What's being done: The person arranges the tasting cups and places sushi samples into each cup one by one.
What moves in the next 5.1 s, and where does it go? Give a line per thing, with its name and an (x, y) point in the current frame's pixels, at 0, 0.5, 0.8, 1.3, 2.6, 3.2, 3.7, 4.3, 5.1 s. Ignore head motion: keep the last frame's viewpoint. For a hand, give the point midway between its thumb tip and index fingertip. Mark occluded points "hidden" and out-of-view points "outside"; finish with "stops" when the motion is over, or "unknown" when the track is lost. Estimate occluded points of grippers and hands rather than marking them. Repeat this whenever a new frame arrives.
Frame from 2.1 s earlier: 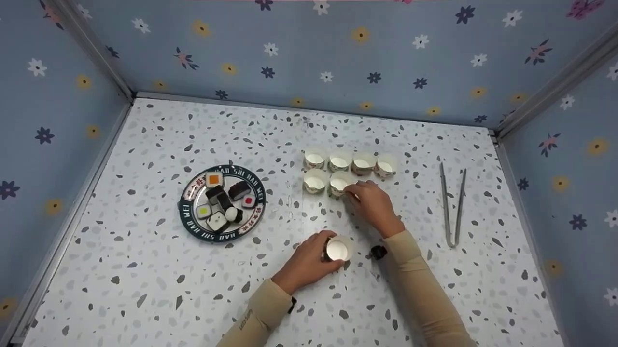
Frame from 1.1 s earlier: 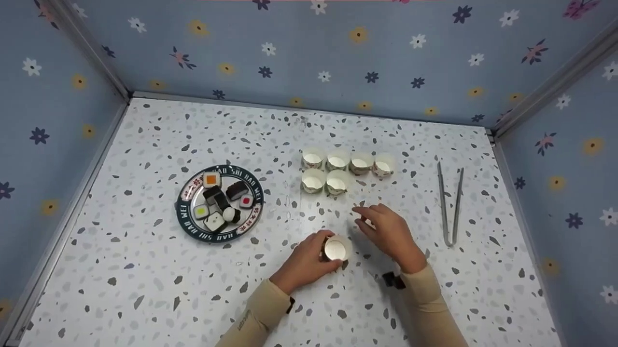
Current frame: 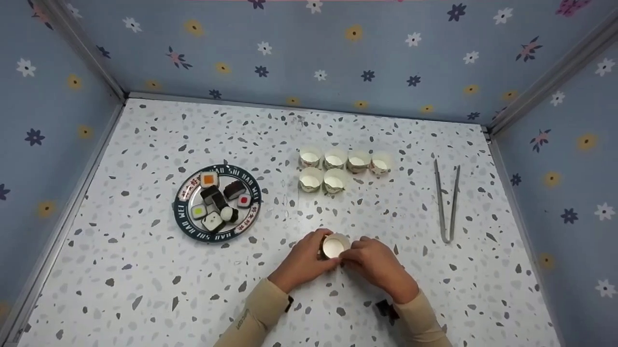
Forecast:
patterned paper tasting cup: (335, 247) (336, 246) (337, 244) (337, 244) (360, 185) stops
patterned paper tasting cup: hidden hidden hidden hidden (338, 248) (339, 247) (339, 247) (339, 246) (361, 223)
right hand: (334, 256) (335, 255) (335, 255) (336, 255) (355, 191) (355, 189) (354, 217) (341, 255) (361, 230)

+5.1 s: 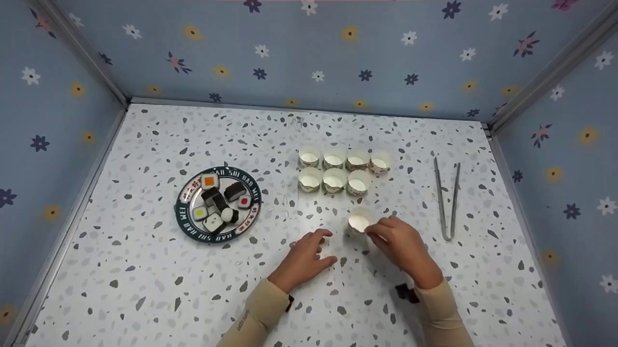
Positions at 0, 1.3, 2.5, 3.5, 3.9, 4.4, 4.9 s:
patterned paper tasting cup: (360, 222) (383, 185) stops
left hand: (327, 241) (328, 242) (326, 248) (240, 226) (194, 227) (184, 225) (184, 224)
right hand: (360, 229) (379, 190) (380, 218) (410, 205) (431, 197) (438, 199) (442, 199)

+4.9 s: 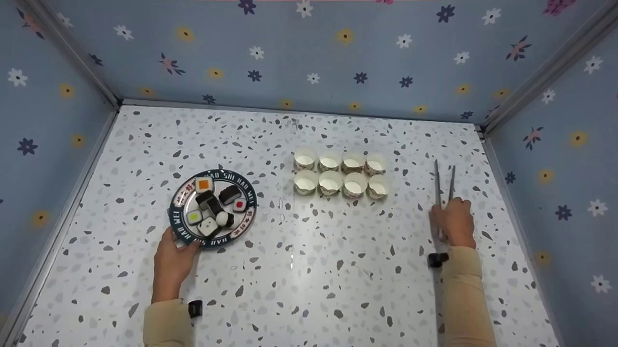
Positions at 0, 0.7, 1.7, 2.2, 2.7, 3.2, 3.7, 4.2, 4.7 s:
metal tongs: (445, 200) (432, 188) (311, 215) (269, 228) (264, 228) (265, 229) (276, 216) (318, 180) (330, 174)
sushi piece with round white top: (224, 219) (224, 219) (224, 219) (224, 219) (224, 219) (226, 219) (241, 202) (289, 158) (305, 152)
right hand: (437, 201) (426, 189) (317, 224) (283, 236) (276, 235) (277, 237) (289, 224) (326, 193) (336, 185)

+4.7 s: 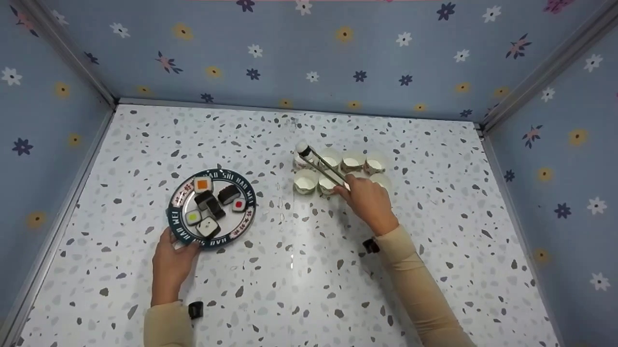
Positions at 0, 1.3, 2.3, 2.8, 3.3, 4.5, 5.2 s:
metal tongs: (330, 173) (329, 173) (279, 207) (252, 223) (247, 222) (260, 220) (297, 196)
black seaweed sushi roll: (215, 208) (215, 208) (215, 208) (215, 208) (215, 208) (223, 202) (263, 173)
right hand: (336, 184) (333, 185) (287, 215) (263, 231) (260, 233) (270, 227) (308, 208)

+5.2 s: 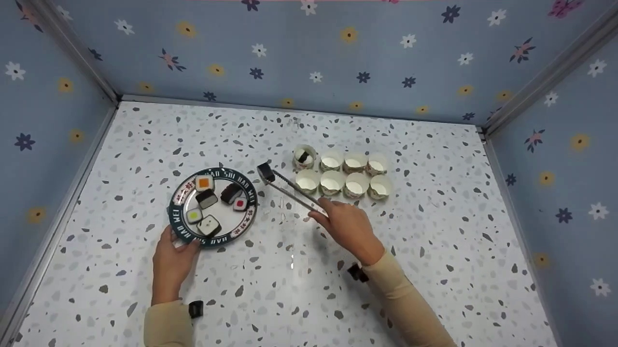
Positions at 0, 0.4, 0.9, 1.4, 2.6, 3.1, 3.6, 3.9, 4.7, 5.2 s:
metal tongs: (298, 196) (334, 178) (353, 176) (352, 177) (348, 175) (315, 191) (284, 207) (273, 215) stops
black seaweed sushi roll: (266, 173) (308, 152) (330, 152) (330, 156) stops
right hand: (309, 208) (341, 194) (358, 193) (358, 195) (352, 191) (323, 200) (295, 217) (285, 223) (281, 219) (283, 217)

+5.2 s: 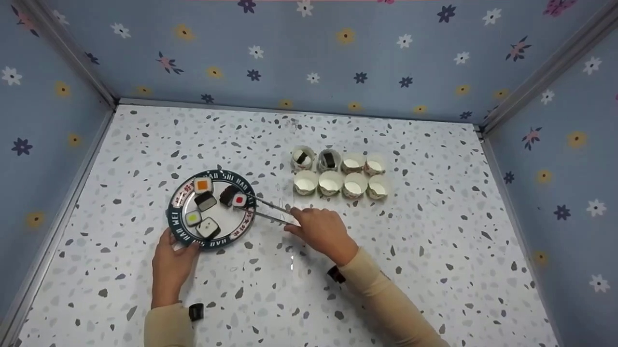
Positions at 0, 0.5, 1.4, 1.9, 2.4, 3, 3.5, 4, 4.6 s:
metal tongs: (273, 212) (296, 200) (365, 180) (376, 181) (376, 180) (375, 180) (337, 183) (290, 200) (259, 212)
sushi roll with red center: (239, 200) (264, 184) (338, 157) (353, 157) (353, 157) (351, 164) stops
right hand: (282, 218) (306, 211) (368, 197) (377, 196) (376, 197) (376, 196) (341, 194) (296, 208) (270, 219)

